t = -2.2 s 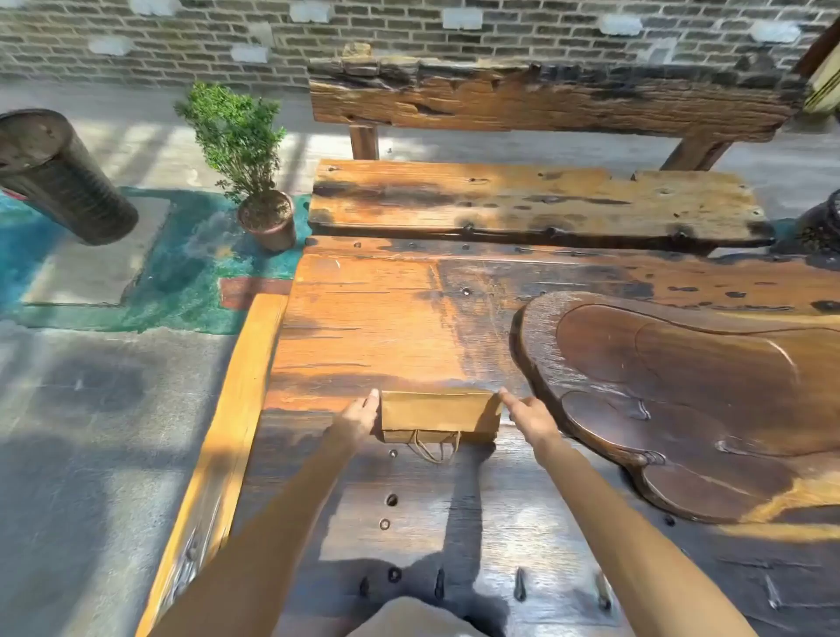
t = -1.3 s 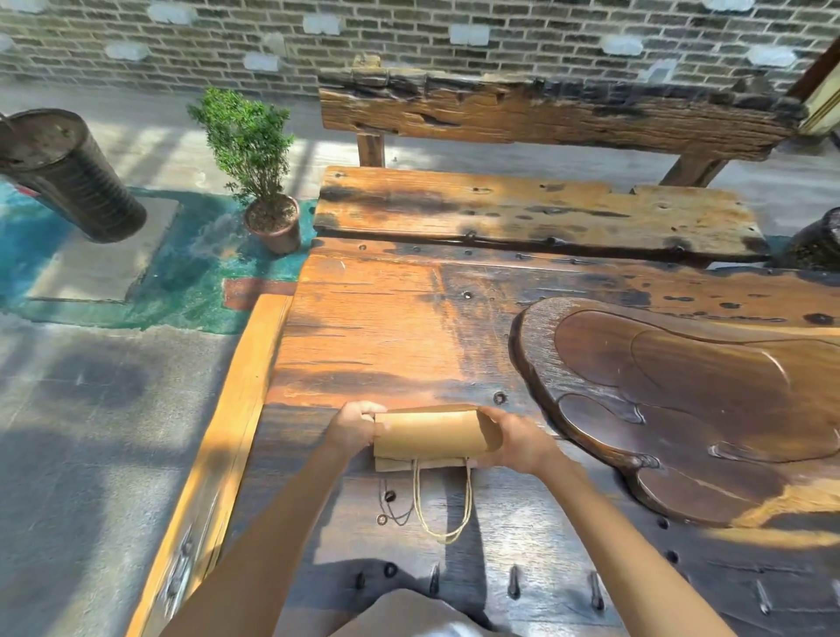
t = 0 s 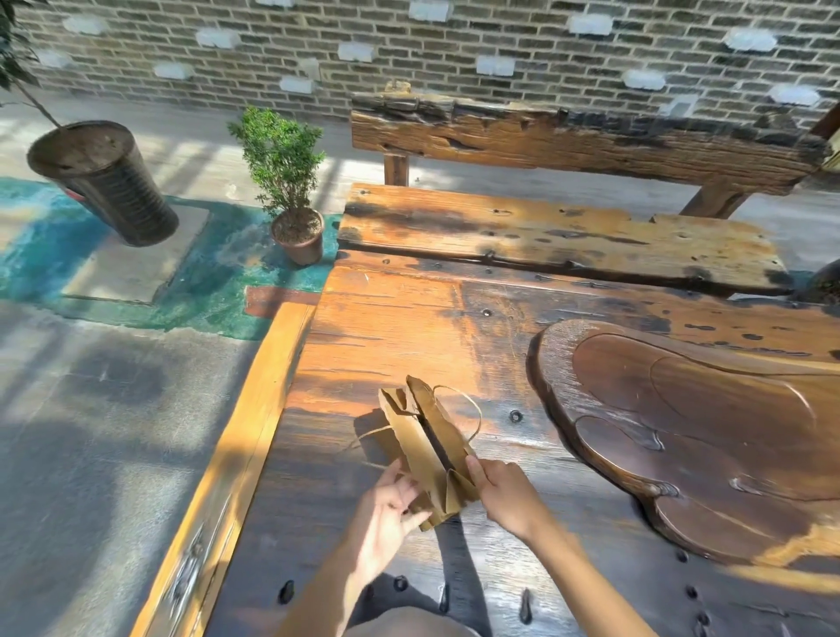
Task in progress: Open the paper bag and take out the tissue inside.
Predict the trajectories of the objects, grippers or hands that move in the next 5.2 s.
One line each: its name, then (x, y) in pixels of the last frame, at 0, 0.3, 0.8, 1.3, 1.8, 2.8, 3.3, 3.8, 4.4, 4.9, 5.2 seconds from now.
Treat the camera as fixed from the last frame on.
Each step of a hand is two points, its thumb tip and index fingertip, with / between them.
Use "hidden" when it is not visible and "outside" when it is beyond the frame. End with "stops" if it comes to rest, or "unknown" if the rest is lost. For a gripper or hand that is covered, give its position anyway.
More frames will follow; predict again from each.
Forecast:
brown paper bag: (430, 450) (417, 459) (437, 464) (431, 462) (449, 466) (463, 467) (468, 471) (464, 462) (477, 487) (486, 492) (492, 502)
white tissue: hidden hidden hidden hidden (450, 472) (450, 472) (450, 472) (450, 472) (452, 479) (460, 490) (468, 497)
left hand: (415, 497)/(411, 461) (422, 476)/(428, 482) (438, 503)/(438, 492) (435, 507)/(442, 494) (401, 515)/(412, 505) (396, 499)/(401, 489) (389, 506)/(404, 497) (402, 490)/(402, 488) (411, 478)/(412, 489) (411, 476)/(412, 486) (419, 482)/(421, 496)
right hand: (468, 453)/(479, 497) (452, 476)/(451, 510) (488, 498)/(503, 486) (455, 496)/(444, 496) (414, 495)/(441, 487) (461, 484)/(461, 468) (476, 471)/(480, 446) (472, 493)/(471, 459) (488, 504)/(489, 493) (477, 516)/(480, 500) (487, 514)/(484, 497)

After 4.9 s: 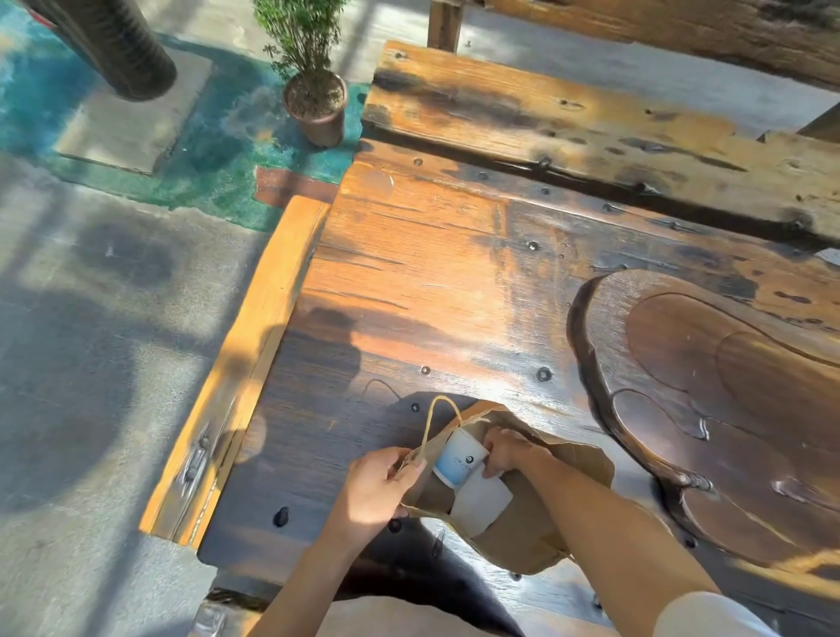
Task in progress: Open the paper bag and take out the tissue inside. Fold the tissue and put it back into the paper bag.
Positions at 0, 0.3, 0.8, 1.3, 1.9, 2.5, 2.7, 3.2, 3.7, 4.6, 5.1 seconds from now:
brown paper bag: (505, 486) (512, 502) (527, 518) (500, 564) (509, 527) hidden hidden hidden hidden hidden hidden
white tissue: (480, 503) (490, 516) (518, 544) outside hidden hidden hidden hidden hidden hidden hidden
left hand: (421, 458)/(421, 469) (429, 467)/(430, 478) (456, 472)/(454, 470) (468, 484)/(461, 470) (448, 476)/(452, 456) (681, 572)/(727, 499) (607, 517)/(698, 510) (675, 563)/(670, 521) (681, 540)/(706, 573) (580, 461)/(746, 455) (599, 470)/(771, 610)
right hand: (485, 479)/(489, 459) (496, 479)/(495, 457) (519, 466)/(501, 454) (555, 464)/(522, 461) (633, 467)/(623, 448) (693, 574)/(676, 548) outside/(567, 625) outside/(680, 530) (736, 593)/(731, 521) outside outside

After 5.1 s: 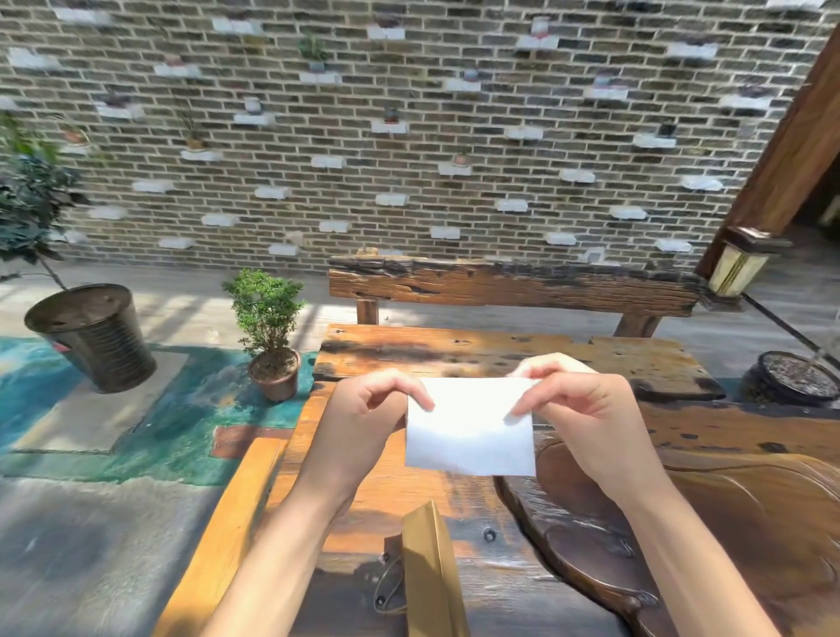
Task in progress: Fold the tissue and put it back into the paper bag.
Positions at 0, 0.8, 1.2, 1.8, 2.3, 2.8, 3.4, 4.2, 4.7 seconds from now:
brown paper bag: (432, 578) (432, 578) (432, 578) (432, 578) (432, 578) (432, 578) (432, 578) (397, 523) (387, 492)
white tissue: (470, 426) (476, 421) (472, 411) (460, 402) (451, 412) (453, 480) (456, 503) (452, 557) (455, 565)
left hand: (395, 404)/(429, 414) (418, 380)/(438, 364) (439, 364)/(445, 387) (422, 354)/(436, 378) (420, 353)/(427, 368) (492, 418)/(479, 426) (361, 522)/(378, 538) outside/(403, 635) (395, 574)/(416, 593)
right hand: (526, 408)/(512, 418) (488, 386)/(492, 405) (501, 374)/(494, 394) (491, 355)/(484, 370) (486, 358)/(473, 379) (437, 464)/(402, 457) (452, 511)/(438, 509) (445, 550)/(440, 554) (448, 558)/(442, 561)

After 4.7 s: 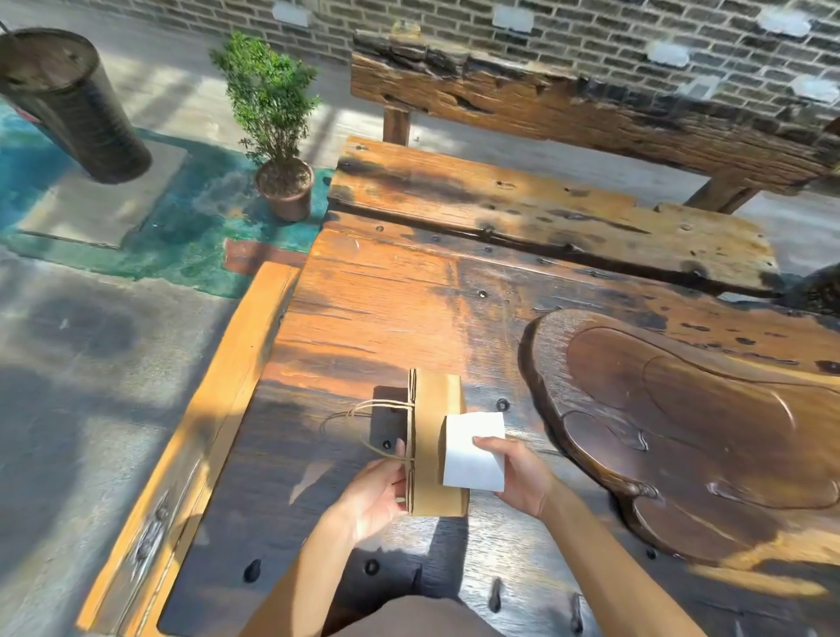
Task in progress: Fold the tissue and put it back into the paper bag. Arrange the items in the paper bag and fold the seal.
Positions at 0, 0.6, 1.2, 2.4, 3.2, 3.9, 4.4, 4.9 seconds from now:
brown paper bag: (433, 444) (448, 455) (469, 428) (488, 458) (479, 462) (448, 442) (443, 439) (445, 427)
white tissue: (474, 450) (477, 456) (469, 514) (510, 462) (494, 452) (434, 447) (439, 441) (439, 437)
left hand: (409, 448)/(428, 465) (446, 467)/(456, 466) (438, 464)/(448, 477) (446, 480)/(453, 475) (399, 488)/(402, 482) (419, 446)/(395, 433) (360, 435)/(367, 434) (358, 430)/(369, 432)
right hand: (469, 446)/(459, 440) (473, 448)/(458, 444) (458, 508)/(434, 476) (501, 439)/(504, 449) (474, 429)/(488, 414) (420, 429)/(424, 427) (428, 433)/(436, 432) (428, 434)/(431, 432)

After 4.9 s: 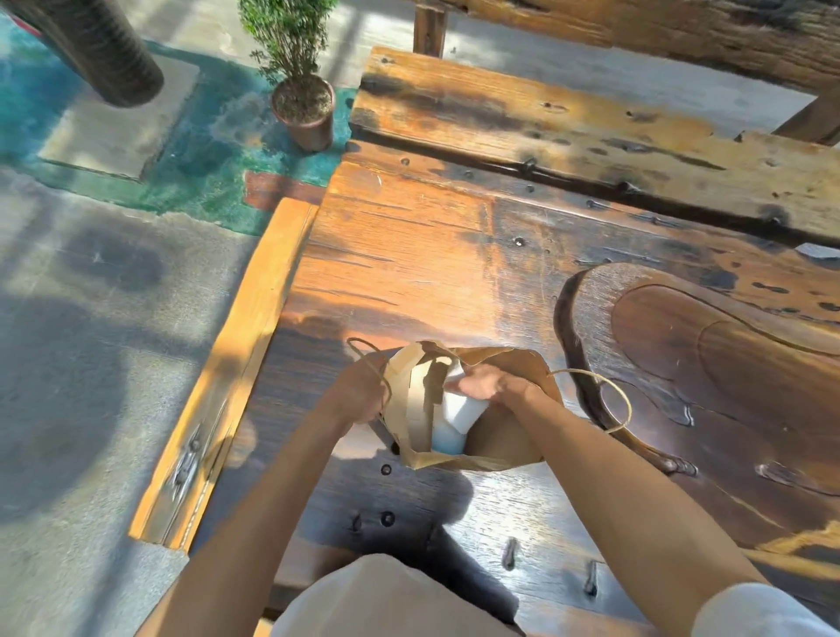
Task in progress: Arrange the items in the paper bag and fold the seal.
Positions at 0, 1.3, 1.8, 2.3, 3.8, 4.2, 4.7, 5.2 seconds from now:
brown paper bag: (469, 407) (469, 398) (473, 393) (477, 389) (494, 393) (498, 398) (500, 398) (505, 404)
white tissue: (462, 405) (440, 367) (441, 367) (443, 367) (470, 359) (470, 359) (470, 359) (475, 371)
blue and white paper cup: (448, 435) (448, 435) (448, 435) (448, 435) (461, 397) (456, 396) (463, 409) (481, 412)
left hand: (373, 398)/(384, 399) (382, 388)/(400, 376) unknown
right hand: (450, 397)/(453, 393) (478, 360)/(494, 384) unknown

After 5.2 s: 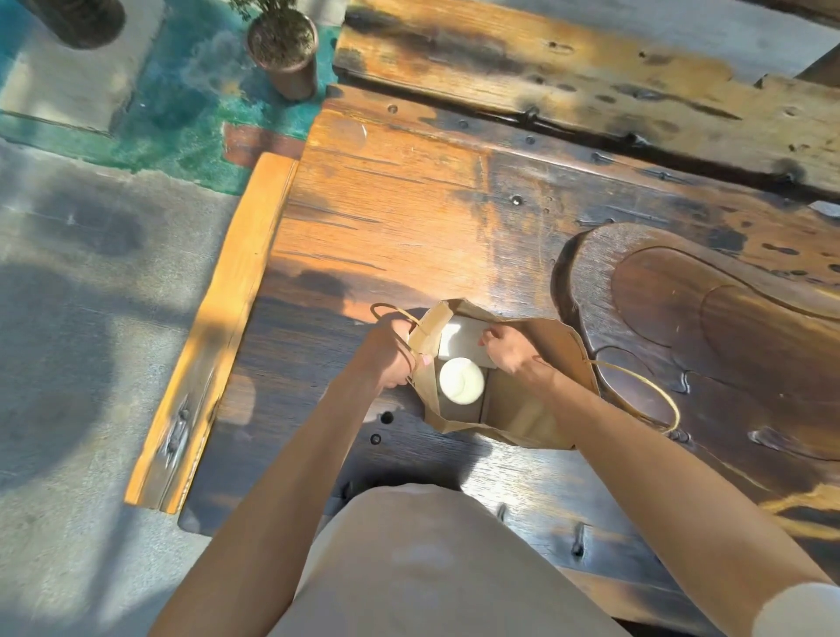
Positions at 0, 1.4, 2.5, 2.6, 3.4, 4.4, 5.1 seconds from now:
brown paper bag: (496, 376) (504, 376) (488, 377) (493, 376) (483, 379) (475, 377) (499, 398)
white tissue: (466, 340) (472, 341) (480, 351) (480, 351) hidden hidden hidden
left hand: (425, 358)/(425, 350) (458, 362)/(438, 366) (431, 373)/(437, 379) (439, 367)/(440, 377) (481, 398)/(488, 376) (441, 311)/(446, 324) (421, 354)/(431, 360)
right hand: (487, 333)/(484, 341) (475, 351)/(493, 331) (523, 414)/(535, 393) (545, 403)/(533, 411) (503, 403)/(502, 379) (531, 304)/(515, 320) (482, 320)/(480, 326)

